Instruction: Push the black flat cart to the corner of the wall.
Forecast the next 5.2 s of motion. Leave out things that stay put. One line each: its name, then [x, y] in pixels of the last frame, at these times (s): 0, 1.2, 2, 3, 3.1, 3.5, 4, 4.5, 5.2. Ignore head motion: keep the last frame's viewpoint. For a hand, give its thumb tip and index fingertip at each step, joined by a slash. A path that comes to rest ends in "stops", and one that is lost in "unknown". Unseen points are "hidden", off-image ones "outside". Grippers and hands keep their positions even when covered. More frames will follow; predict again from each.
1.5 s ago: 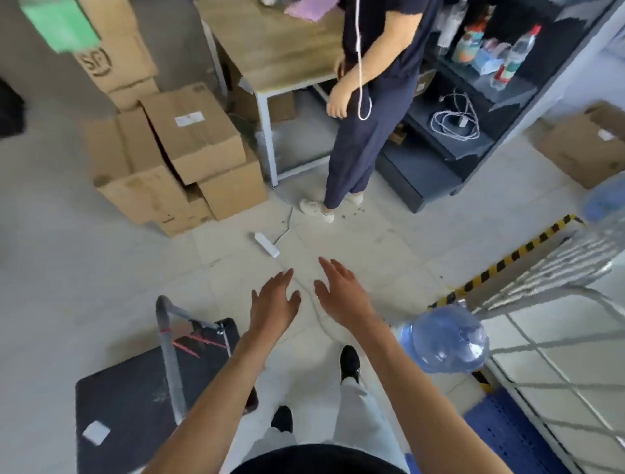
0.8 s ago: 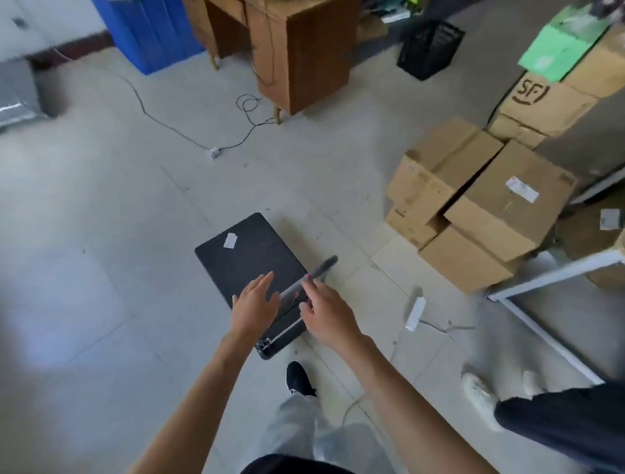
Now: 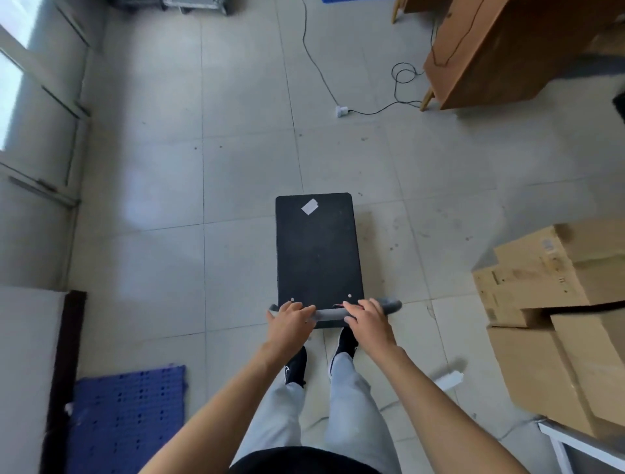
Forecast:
black flat cart with white sticker: [317, 256] [322, 213] [312, 168] [304, 123] [303, 119] [300, 103] [300, 82] [289, 62] [284, 32]
left hand: [310, 319]/[314, 309] [317, 247]/[319, 243] [306, 176]/[306, 174] [297, 110]/[297, 111] [295, 104]/[296, 106] [289, 84]/[291, 85] [291, 56]/[292, 57] [276, 27]/[277, 29] outside
right hand: [349, 317]/[347, 303] [354, 239]/[354, 238] [340, 172]/[341, 173] [329, 107]/[330, 108] [328, 101]/[328, 102] [323, 81]/[324, 76] [324, 53]/[324, 48] [307, 26]/[307, 26] outside

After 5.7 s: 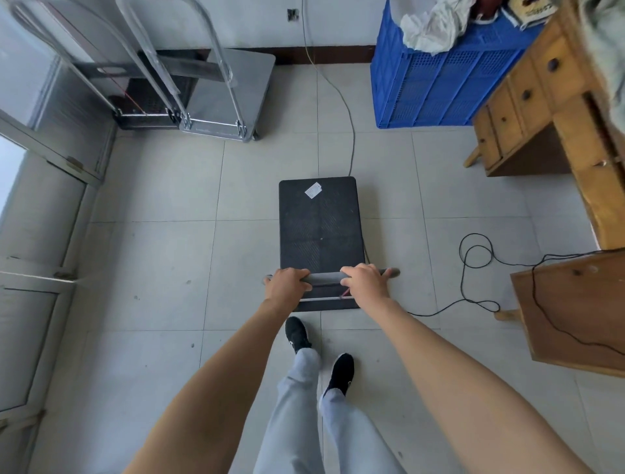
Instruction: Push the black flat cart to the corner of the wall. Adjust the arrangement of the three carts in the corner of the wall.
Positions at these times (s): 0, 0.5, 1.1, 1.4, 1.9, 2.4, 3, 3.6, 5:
black flat cart with white sticker: [321, 240] [305, 181] [314, 123] [315, 98] [305, 52] [312, 7] outside outside [314, 85]
left hand: [305, 285]/[308, 282] [290, 222]/[293, 223] [293, 163]/[293, 164] [297, 134]/[296, 133] [289, 86]/[290, 87] [292, 40]/[295, 42] [297, 1]/[301, 3] outside outside
right hand: [350, 283]/[351, 286] [336, 222]/[335, 224] [336, 167]/[333, 162] [336, 139]/[336, 138] [324, 88]/[325, 91] [325, 40]/[325, 38] [328, 2]/[328, 3] outside outside

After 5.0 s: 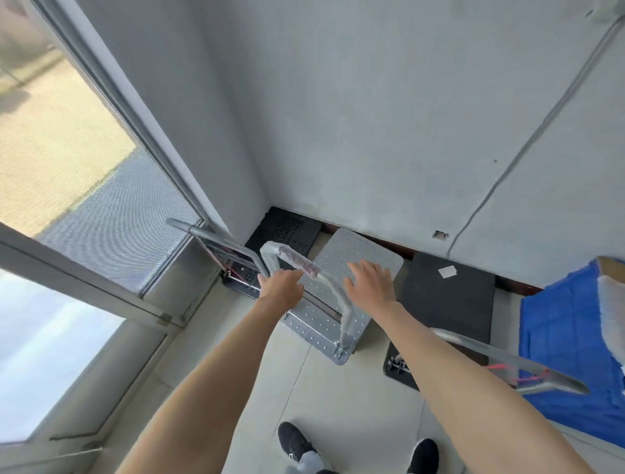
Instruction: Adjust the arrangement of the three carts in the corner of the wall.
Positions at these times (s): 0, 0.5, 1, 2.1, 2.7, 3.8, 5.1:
silver flat cart with plastic-wrapped handle: [340, 291] [340, 291] [340, 291] [340, 291] [340, 291] [340, 291] [297, 240]
black perforated flat cart: [275, 246] [275, 246] [275, 246] [237, 224] [237, 225] [241, 221] [263, 233]
left hand: [298, 284]/[302, 275] [240, 265]/[248, 260] [217, 225]/[227, 217] [169, 225]/[178, 217] [176, 229]/[178, 230] [182, 217]/[186, 220] [274, 243]/[282, 233]
right hand: [348, 278]/[350, 264] [289, 261]/[296, 246] [255, 221]/[262, 209] [185, 231]/[198, 226] [190, 238]/[199, 233] [197, 229]/[203, 224] [299, 252]/[304, 241]

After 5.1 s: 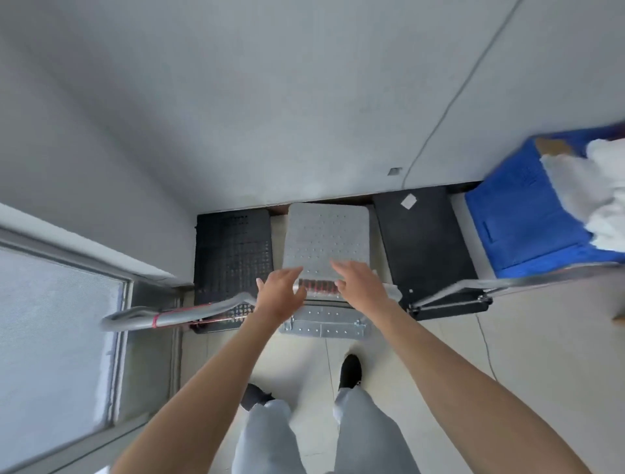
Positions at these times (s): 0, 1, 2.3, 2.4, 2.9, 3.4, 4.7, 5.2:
silver flat cart with plastic-wrapped handle: [327, 266] [327, 262] [316, 264] [316, 265] [316, 262] stops
left hand: [303, 287]/[301, 267] [321, 288]/[312, 281] [321, 292]/[307, 283] [320, 293]/[306, 282] [317, 281]/[304, 273] [316, 277]/[305, 265] [309, 278]/[300, 271] [314, 272]/[303, 264]
right hand: [339, 281]/[334, 263] [371, 297]/[354, 279] [362, 289]/[348, 274] [361, 290]/[349, 273] [353, 276]/[350, 263] [354, 273]/[350, 261] [357, 277]/[344, 262] [348, 266]/[346, 257]

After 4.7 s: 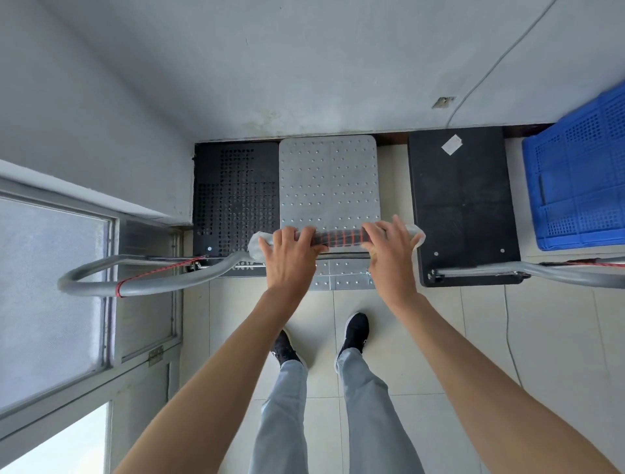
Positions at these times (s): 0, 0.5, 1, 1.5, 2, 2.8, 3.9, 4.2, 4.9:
black flat cart with white sticker: [463, 203] [463, 203] [463, 203] [463, 203] [463, 203] [463, 203] outside outside [598, 229]
left hand: [318, 248]/[308, 238] [325, 241]/[313, 229] [337, 257]/[324, 223] [329, 299]/[307, 256] [348, 434]/[299, 381] outside outside outside [617, 285]/[574, 290]
right hand: [382, 252]/[367, 231] [373, 238]/[371, 226] [377, 256]/[376, 237] [389, 285]/[389, 258] [395, 418]/[380, 349] outside outside outside outside/[615, 262]

